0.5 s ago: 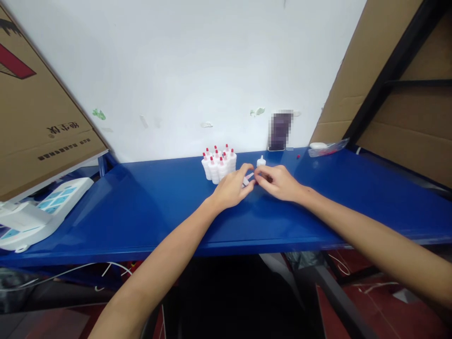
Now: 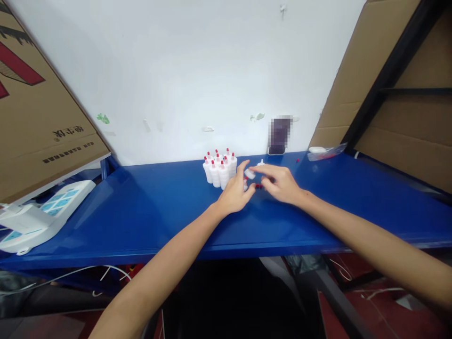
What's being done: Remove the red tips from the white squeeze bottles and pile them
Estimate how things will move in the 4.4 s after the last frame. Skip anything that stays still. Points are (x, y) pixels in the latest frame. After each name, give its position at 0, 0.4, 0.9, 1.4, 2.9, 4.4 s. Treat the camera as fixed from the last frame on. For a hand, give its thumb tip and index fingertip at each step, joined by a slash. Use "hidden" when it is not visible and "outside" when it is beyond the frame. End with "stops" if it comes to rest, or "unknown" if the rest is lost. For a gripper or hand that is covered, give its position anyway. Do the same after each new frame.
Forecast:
white nozzle cap: (249, 173) (261, 167) stops
small red tip: (245, 181) (250, 178) (256, 184) (255, 182) hidden (262, 185)
left hand: (254, 185)/(250, 162) (256, 186)/(255, 184) (260, 191)/(262, 180) (256, 192)/(256, 184) stops
right hand: (264, 177)/(249, 169) (267, 167)/(260, 155) (267, 167)/(271, 177) (256, 180)/(261, 188) (265, 175)/(270, 181) (265, 187)/(265, 187)

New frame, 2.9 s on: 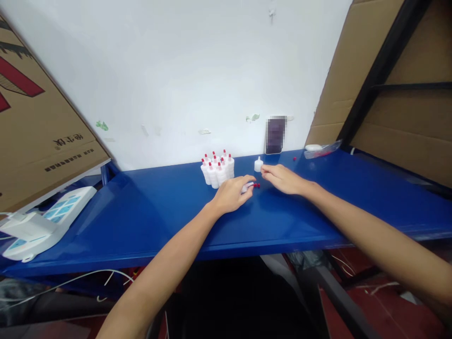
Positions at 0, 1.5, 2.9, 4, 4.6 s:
white nozzle cap: (246, 186) (246, 187) (249, 170) (258, 161) (258, 161)
small red tip: hidden hidden (241, 180) (249, 176) (255, 180)
left hand: (252, 187)/(257, 181) (251, 189)/(255, 182) (250, 182)/(239, 161) (248, 182)/(254, 174) (251, 185)/(254, 184)
right hand: (262, 174)/(268, 180) (263, 187)/(263, 187) (260, 174)/(249, 166) (250, 175)/(253, 179) (251, 180)/(257, 184)

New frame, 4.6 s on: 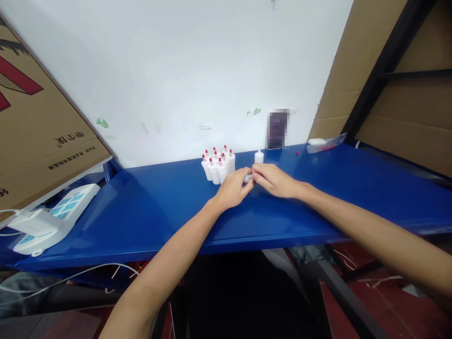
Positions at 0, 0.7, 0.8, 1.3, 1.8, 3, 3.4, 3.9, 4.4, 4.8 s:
white nozzle cap: (247, 178) (247, 181) (248, 184) (245, 181) (243, 178) (260, 151) stops
stack of white nozzle caps: (222, 171) (222, 171) (222, 171) (222, 171) (222, 171) (226, 175) (240, 184) (245, 185) (247, 185) (246, 179)
small red tip: hidden hidden hidden (221, 159) (221, 159) (223, 160) (241, 168) (243, 168) (248, 168) (252, 169)
left hand: (253, 180)/(255, 179) (252, 182)/(255, 182) (253, 183)/(256, 185) (252, 181)/(252, 186) (252, 178)/(251, 171) (225, 162)/(224, 165) (242, 168)/(242, 173) (244, 170)/(246, 172) (256, 180)/(253, 177) (256, 179)/(256, 174)
right hand: (252, 175)/(259, 180) (266, 182)/(269, 183) (266, 182)/(268, 182) (267, 181)/(266, 181) (255, 183)/(242, 177) (264, 157)/(256, 148) (266, 156)/(258, 150) (262, 163)/(255, 161) (255, 165)/(257, 171) (250, 169)/(256, 172)

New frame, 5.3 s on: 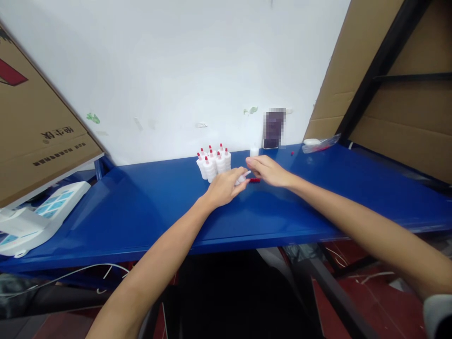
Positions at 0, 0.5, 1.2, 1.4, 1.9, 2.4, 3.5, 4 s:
stack of white nozzle caps: (239, 180) (236, 178) (235, 176) (235, 177) (234, 177) stops
white nozzle cap: (243, 177) (240, 174) (238, 174) (238, 173) (238, 175) (238, 173) (262, 161) (265, 161)
right hand: (246, 159)/(256, 171) (255, 171)/(257, 171) (260, 175)/(256, 175) (261, 176)/(257, 177) (256, 176)/(254, 179) (257, 158)/(256, 158) (268, 156)/(261, 158) (270, 157)/(265, 158)

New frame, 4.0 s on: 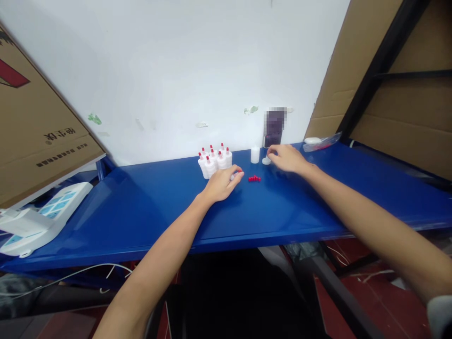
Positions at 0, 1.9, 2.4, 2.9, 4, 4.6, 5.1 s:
small red tip: (241, 173) hidden hidden hidden hidden (257, 175) (257, 176)
right hand: (271, 156)/(266, 157) (259, 162)/(262, 170) (259, 162)/(263, 171) (257, 159)/(256, 164) (256, 163)/(260, 169) (262, 174)/(255, 176) (262, 172)/(256, 173)

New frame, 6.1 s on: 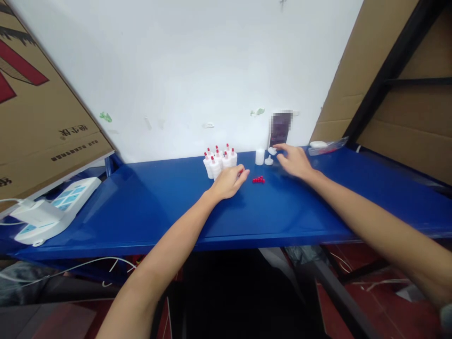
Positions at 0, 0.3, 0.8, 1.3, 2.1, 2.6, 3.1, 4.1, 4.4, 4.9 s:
white nozzle cap: (273, 151) (269, 159) stops
small red tip: (246, 170) (240, 169) (243, 172) (246, 174) (257, 175) (263, 175) (262, 177) (262, 177) (262, 177) hidden
left hand: (249, 171)/(242, 180) (238, 170)/(241, 176) (245, 172)/(242, 183) (245, 174)/(246, 181) (242, 174)/(243, 179) (245, 175)/(243, 182) (246, 176)/(243, 184) (245, 176)/(242, 185) (246, 176)/(241, 185) (243, 167)/(241, 177)
right hand: (279, 155)/(272, 147) (273, 161)/(266, 156) (257, 164)/(259, 170) (246, 177)/(255, 182) (258, 157)/(265, 167) (262, 172)/(269, 174) (264, 171)/(268, 175) (264, 176)/(263, 179) (264, 175)/(263, 179) (253, 175)/(242, 173)

